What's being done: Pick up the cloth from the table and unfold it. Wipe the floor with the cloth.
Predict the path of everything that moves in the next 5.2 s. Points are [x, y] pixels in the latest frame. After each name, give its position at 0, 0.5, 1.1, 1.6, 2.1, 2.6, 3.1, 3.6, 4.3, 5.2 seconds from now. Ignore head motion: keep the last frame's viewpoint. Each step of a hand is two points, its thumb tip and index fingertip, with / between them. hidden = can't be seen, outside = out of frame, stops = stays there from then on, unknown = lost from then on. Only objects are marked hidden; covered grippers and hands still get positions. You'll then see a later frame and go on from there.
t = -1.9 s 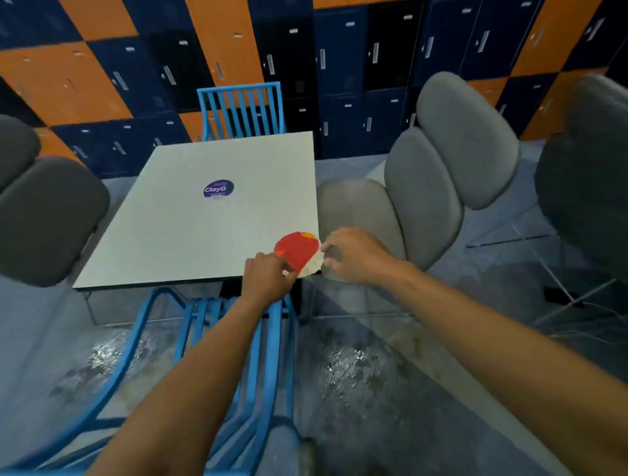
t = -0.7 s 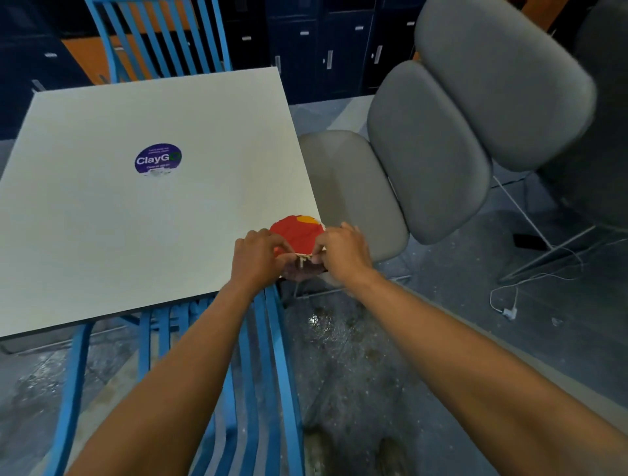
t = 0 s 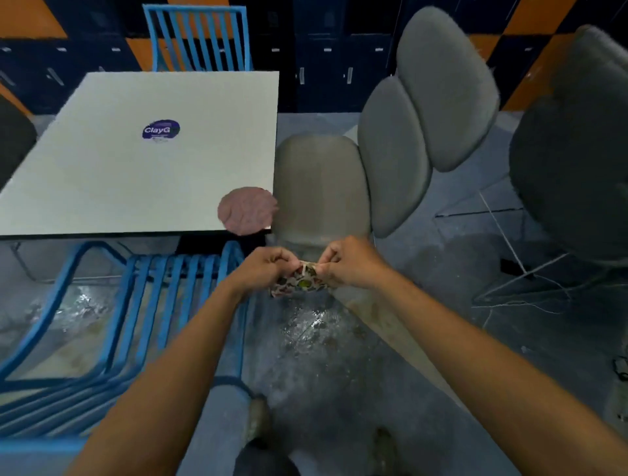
round red and cream cloth with yellow patch: [300, 280] [368, 377] [400, 374] [405, 333] [389, 337] [384, 338] [385, 338] [382, 336] [381, 331] [383, 318]
left hand: [293, 267]/[295, 271] [360, 363]/[363, 368] [392, 361]/[391, 368] [397, 329]/[400, 331] [392, 340]/[386, 332] [396, 346]/[393, 332] [398, 340]/[395, 325] [392, 339]/[394, 326] [390, 335]/[393, 324] [395, 313]/[390, 303]
right hand: [317, 273]/[323, 271] [389, 372]/[383, 375] [413, 367]/[412, 370] [412, 333]/[417, 334] [406, 341]/[402, 335] [406, 343]/[404, 321] [406, 344]/[408, 317] [408, 342]/[416, 313] [411, 343]/[420, 315] [412, 343]/[421, 318]

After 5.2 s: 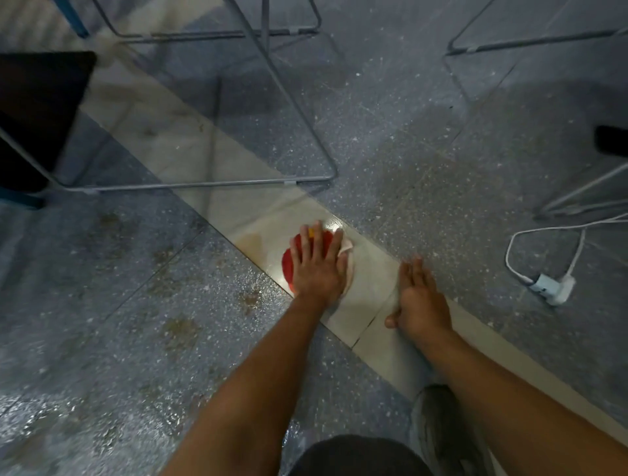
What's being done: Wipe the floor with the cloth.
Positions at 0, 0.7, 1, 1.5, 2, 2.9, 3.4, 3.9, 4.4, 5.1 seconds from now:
round red and cream cloth with yellow patch: [317, 263] [322, 248] [317, 350] [315, 405] [293, 416] outside [224, 466] [218, 424] [121, 457] [107, 454]
left hand: [345, 251]/[337, 227] [352, 234]/[342, 213] [341, 359]/[351, 327] [345, 420]/[346, 382] [324, 412]/[314, 374] [212, 473]/[198, 436] [253, 465]/[247, 423] [248, 406]/[222, 375] [139, 423]/[108, 407] [122, 418]/[89, 407]
right hand: [387, 320]/[411, 258] [389, 317]/[408, 276] [394, 320]/[390, 307] [332, 341]/[326, 300] [308, 368]/[299, 303] [281, 386]/[292, 309] [275, 358]/[287, 308] [255, 378]/[259, 328] [205, 417]/[199, 351] [183, 446]/[168, 367]

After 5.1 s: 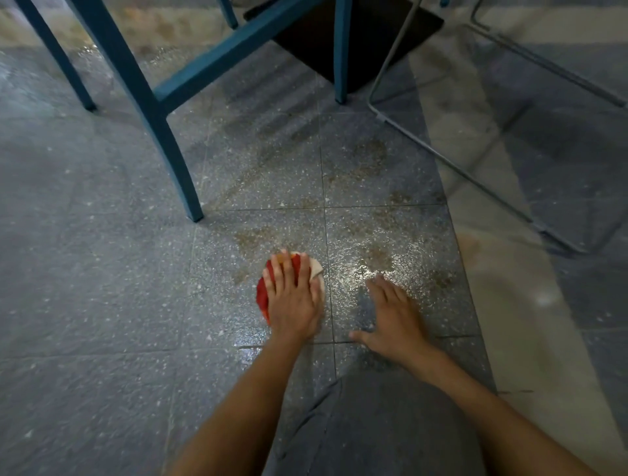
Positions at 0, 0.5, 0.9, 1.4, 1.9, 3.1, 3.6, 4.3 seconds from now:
round red and cream cloth with yellow patch: [289, 289] [238, 276] [267, 305] [282, 253] [236, 259] [285, 304] [320, 225] [343, 239]
left hand: [314, 277]/[300, 252] [260, 267]/[249, 244] [287, 313]/[290, 284] [307, 248]/[298, 224] [260, 252]/[251, 231] [302, 316]/[308, 287] [345, 222]/[338, 199] [368, 243]/[365, 217]
right hand: [345, 331]/[369, 274] [331, 332]/[343, 277] [334, 320]/[351, 266] [353, 326]/[372, 275] [364, 318]/[386, 269] [379, 293]/[400, 246] [390, 294]/[416, 252] [410, 310]/[436, 267]

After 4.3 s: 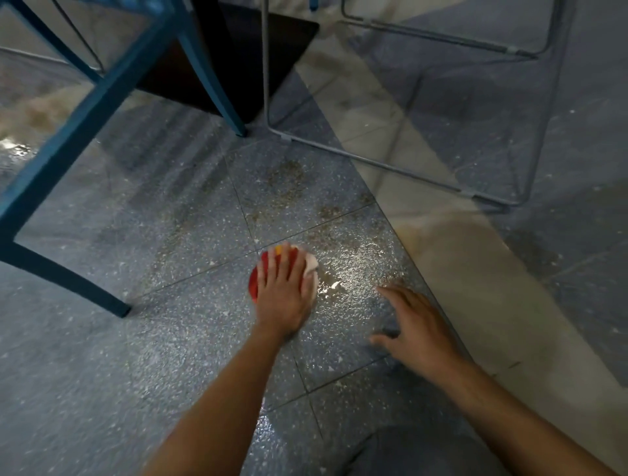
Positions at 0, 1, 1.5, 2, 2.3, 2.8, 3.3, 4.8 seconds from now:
round red and cream cloth with yellow patch: [283, 279] [293, 363] [365, 330] [283, 321] [367, 343] [370, 347] [373, 355] [377, 319]
left hand: [309, 274]/[298, 247] [314, 377]/[319, 342] [393, 331]/[382, 297] [302, 307]/[285, 286] [396, 347]/[389, 309] [342, 332]/[332, 297] [350, 247]/[333, 229] [355, 270]/[335, 251]
right hand: [368, 333]/[379, 277] [412, 348]/[431, 295] [425, 359]/[447, 305] [444, 342]/[464, 283] [447, 355]/[466, 291] [400, 343]/[389, 293] [381, 349]/[359, 305] [366, 329]/[378, 293]

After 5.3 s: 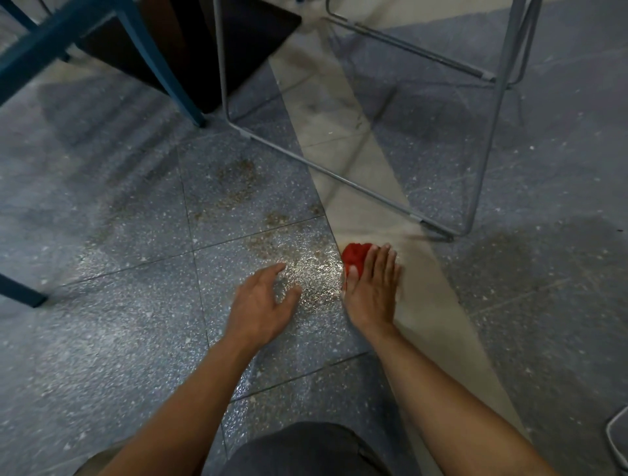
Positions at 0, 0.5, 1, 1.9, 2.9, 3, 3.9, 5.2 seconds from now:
round red and cream cloth with yellow patch: [366, 269] [347, 308] [307, 291] [320, 318] [328, 221] [327, 218] [316, 239] [285, 231]
left hand: [299, 286]/[282, 263] [277, 294]/[259, 272] [265, 301]/[245, 279] [256, 293]/[239, 267] [221, 210]/[223, 203] [231, 201]/[235, 197] [309, 236]/[310, 234] [237, 169]/[237, 170]
right hand: [354, 269]/[377, 253] [337, 316]/[348, 285] [294, 298]/[302, 267] [312, 329]/[314, 295] [326, 199]/[331, 216] [328, 207]/[336, 210] [323, 229]/[346, 228] [266, 234]/[281, 212]

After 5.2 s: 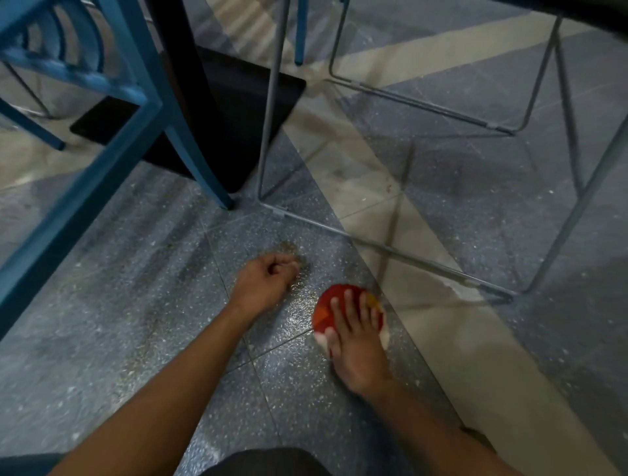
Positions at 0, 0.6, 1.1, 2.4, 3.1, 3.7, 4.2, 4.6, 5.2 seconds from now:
round red and cream cloth with yellow patch: [349, 320] [345, 291] [308, 379] [223, 325] [208, 313] [227, 334] [300, 308] [219, 280] [416, 363]
left hand: [295, 264]/[296, 265] [214, 322]/[215, 313] [194, 328]/[197, 319] [241, 326]/[226, 296] [227, 313]/[223, 286] [240, 342]/[245, 311] [321, 319]/[317, 283] [241, 277]/[220, 255] [442, 391]/[446, 353]
right hand: [331, 327]/[338, 297] [337, 295]/[351, 269] [290, 387]/[303, 369] [334, 336]/[351, 272] [330, 334]/[348, 269] [329, 335]/[348, 269] [332, 332]/[350, 268] [333, 328]/[371, 269] [486, 363]/[507, 359]

